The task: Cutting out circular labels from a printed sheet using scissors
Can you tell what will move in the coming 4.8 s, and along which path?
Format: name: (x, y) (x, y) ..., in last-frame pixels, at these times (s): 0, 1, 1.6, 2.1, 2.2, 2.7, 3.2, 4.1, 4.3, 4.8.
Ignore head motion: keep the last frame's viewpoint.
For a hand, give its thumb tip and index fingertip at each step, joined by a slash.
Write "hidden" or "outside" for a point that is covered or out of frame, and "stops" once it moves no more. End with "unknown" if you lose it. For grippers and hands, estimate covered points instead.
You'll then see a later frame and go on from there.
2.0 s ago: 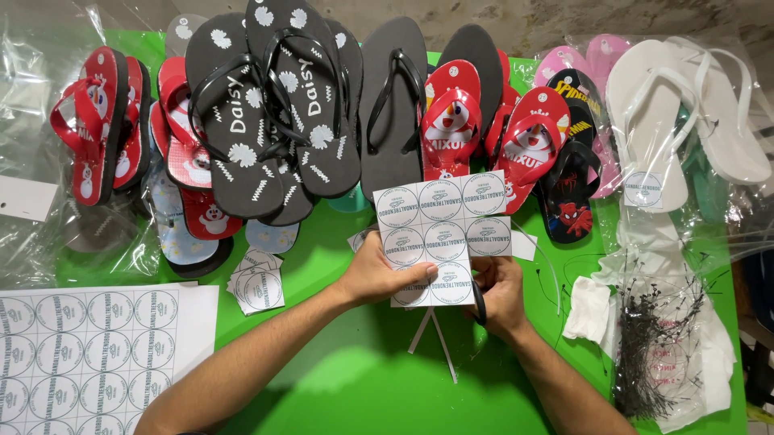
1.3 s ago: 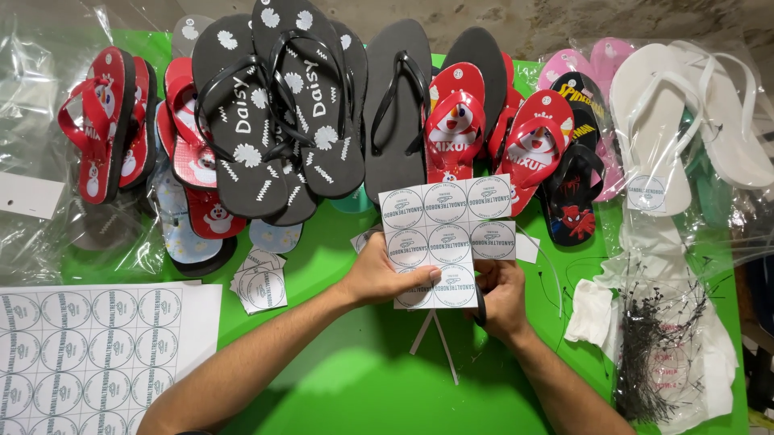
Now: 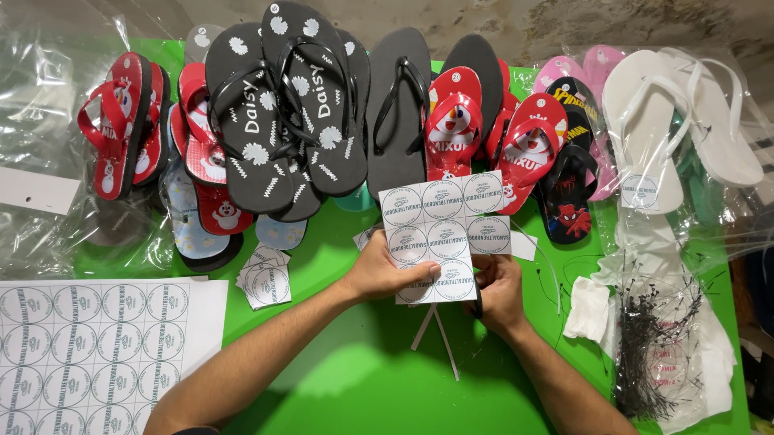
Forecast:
left hand: (442, 265)/(435, 258) (446, 268)/(436, 259) (447, 266)/(434, 258) (439, 255)/(432, 260) stops

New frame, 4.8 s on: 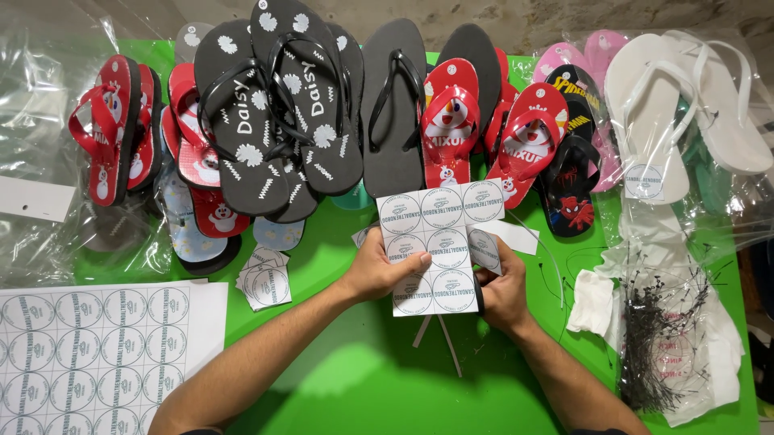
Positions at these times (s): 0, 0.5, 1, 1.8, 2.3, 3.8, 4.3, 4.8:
small printed label sheet: (433, 248) (422, 239) (415, 234) (439, 259) (433, 256) (437, 267) stops
black-handled scissors: (479, 297) (479, 303) (474, 308) (482, 322) (475, 307) (483, 303) stops
left hand: (436, 253)/(430, 258) (427, 242)/(422, 251) (418, 241)/(411, 250) (436, 275)/(431, 265) (432, 242)/(431, 246) (441, 260)/(435, 258) stops
right hand: (448, 279)/(466, 251) (440, 291)/(454, 270) (440, 306)/(454, 219) (433, 301)/(445, 257) (440, 292)/(451, 250) (444, 291)/(457, 240) (442, 289)/(453, 242) (445, 289)/(462, 234)

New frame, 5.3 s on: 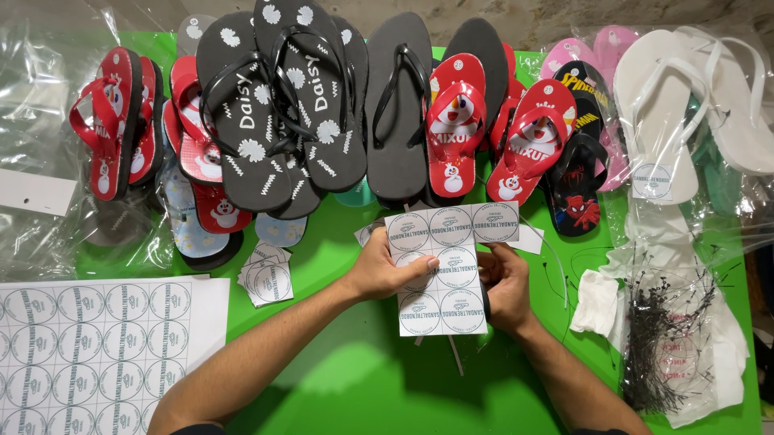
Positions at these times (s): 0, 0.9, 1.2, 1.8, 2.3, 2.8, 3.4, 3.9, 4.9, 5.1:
left hand: (442, 260)/(437, 255) (440, 254)/(434, 253) (432, 244)/(428, 246) (438, 250)/(436, 248) (438, 250)/(435, 251) (438, 250)/(435, 251) (432, 237)/(432, 247) (435, 241)/(435, 251) (439, 251)/(433, 254) (439, 252)/(434, 256)
right hand: (449, 288)/(466, 236) (449, 285)/(466, 234) (444, 284)/(462, 228) (445, 288)/(461, 236) (449, 285)/(462, 246) (448, 285)/(464, 237) (445, 284)/(461, 232) (440, 280)/(468, 260) stops

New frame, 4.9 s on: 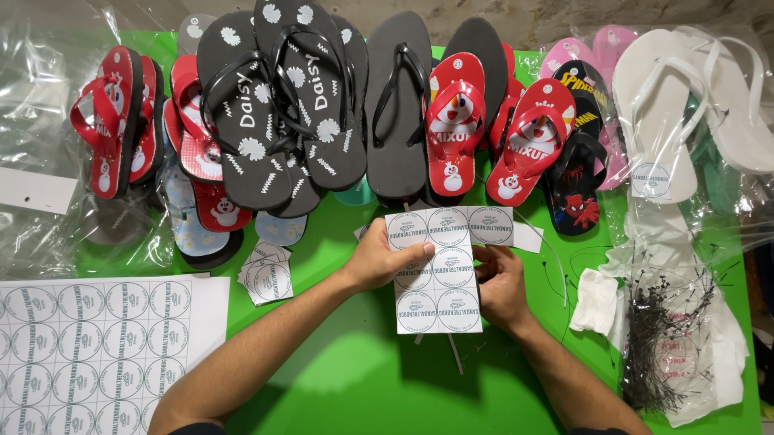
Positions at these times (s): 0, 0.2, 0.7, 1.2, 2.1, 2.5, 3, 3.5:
right hand: (439, 274)/(466, 264) (441, 277)/(467, 262) (442, 278)/(469, 264) (443, 279)/(460, 257) (439, 276)/(453, 249) stops

